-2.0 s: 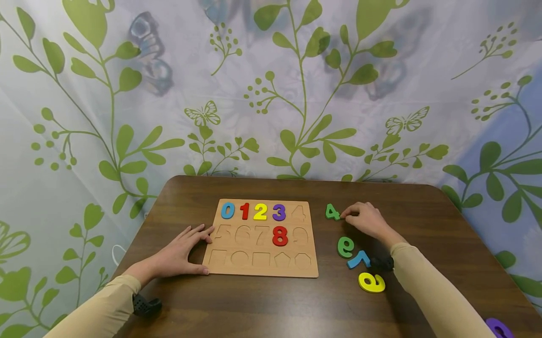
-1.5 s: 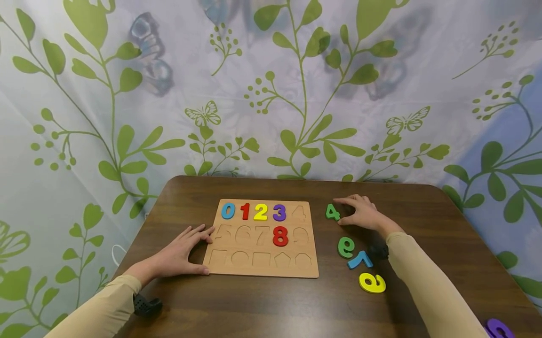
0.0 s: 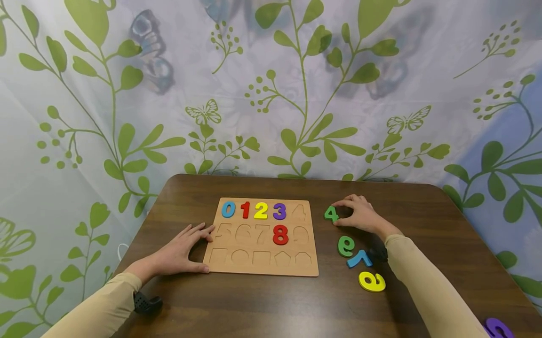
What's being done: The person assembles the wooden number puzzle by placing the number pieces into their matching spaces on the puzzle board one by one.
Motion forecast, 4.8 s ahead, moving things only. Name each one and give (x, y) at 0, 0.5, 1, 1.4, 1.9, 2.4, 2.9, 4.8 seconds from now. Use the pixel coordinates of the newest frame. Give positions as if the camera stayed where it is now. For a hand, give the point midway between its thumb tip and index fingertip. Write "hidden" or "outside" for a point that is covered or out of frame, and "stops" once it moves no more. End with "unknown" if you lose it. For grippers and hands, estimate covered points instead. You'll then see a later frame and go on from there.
green wooden number 4: (332, 214) (328, 210) (308, 211) (303, 211) stops
right hand: (338, 215) (334, 212) (314, 212) (307, 213) (306, 213) (305, 213) (309, 208) unknown

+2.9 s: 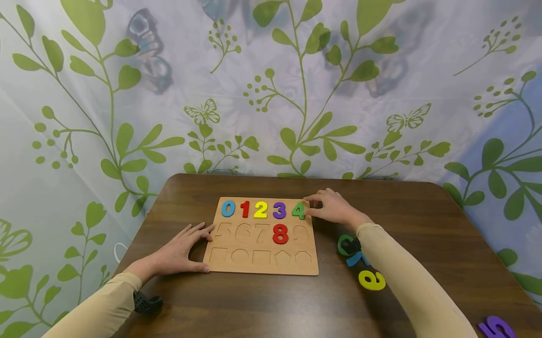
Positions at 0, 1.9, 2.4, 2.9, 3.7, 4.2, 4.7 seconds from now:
purple wooden number 5: (496, 328) (496, 328) (475, 315) (459, 304) (382, 234) (383, 232) (369, 232)

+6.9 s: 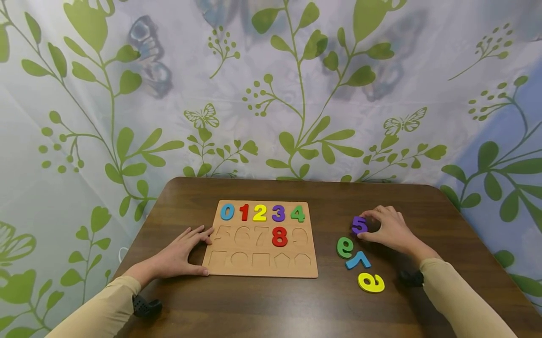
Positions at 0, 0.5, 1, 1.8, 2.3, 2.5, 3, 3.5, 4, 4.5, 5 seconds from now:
purple wooden number 5: (360, 225) (307, 219) (261, 227) (224, 235) stops
right hand: (363, 228) (312, 221) (264, 230) (226, 238) (225, 235) (225, 235) (225, 235) (252, 217) (305, 212) (346, 234) (364, 271)

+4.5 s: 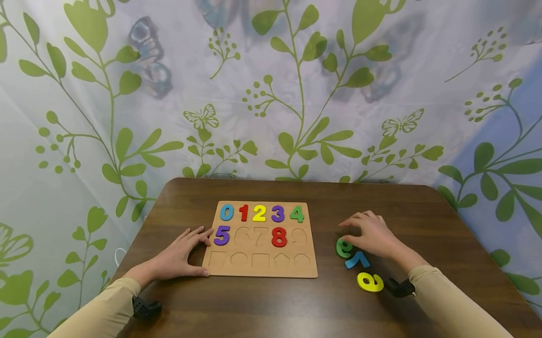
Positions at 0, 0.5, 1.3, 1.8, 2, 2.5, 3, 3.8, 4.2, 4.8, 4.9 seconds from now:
yellow wooden number 6: (370, 282) (370, 281) (386, 262) (366, 233) (365, 231) (361, 227) (360, 226) (356, 223) stops
right hand: (345, 234) (364, 271) (384, 265) (371, 237) (366, 231) (364, 229) (368, 232) (371, 227) (363, 225) stops

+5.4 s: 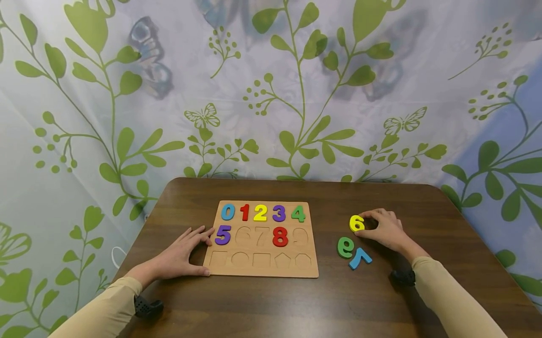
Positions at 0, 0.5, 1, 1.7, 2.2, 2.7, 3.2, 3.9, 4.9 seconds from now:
yellow wooden number 6: (357, 223) (343, 216) (306, 214) (263, 228) (246, 236) stops
right hand: (362, 225) (347, 218) (311, 217) (268, 231) (251, 238) (246, 237) (245, 236) (258, 224) (353, 240)

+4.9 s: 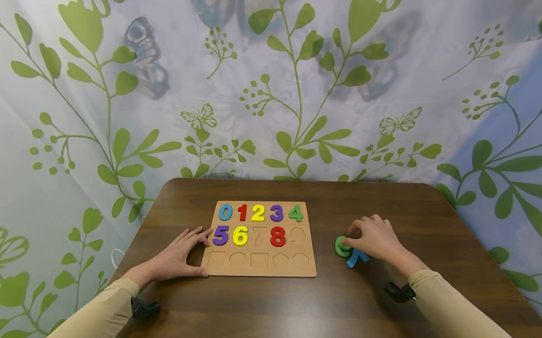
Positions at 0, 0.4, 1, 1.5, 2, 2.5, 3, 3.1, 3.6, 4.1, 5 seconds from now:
blue wooden number 7: (357, 257) (354, 257) (359, 243) (360, 241) (359, 236) (371, 233) (373, 242) stops
right hand: (350, 239) (361, 255) (362, 246) (364, 242) (364, 238) (378, 227) (382, 234) (383, 234) (383, 241) (379, 243) (376, 242)

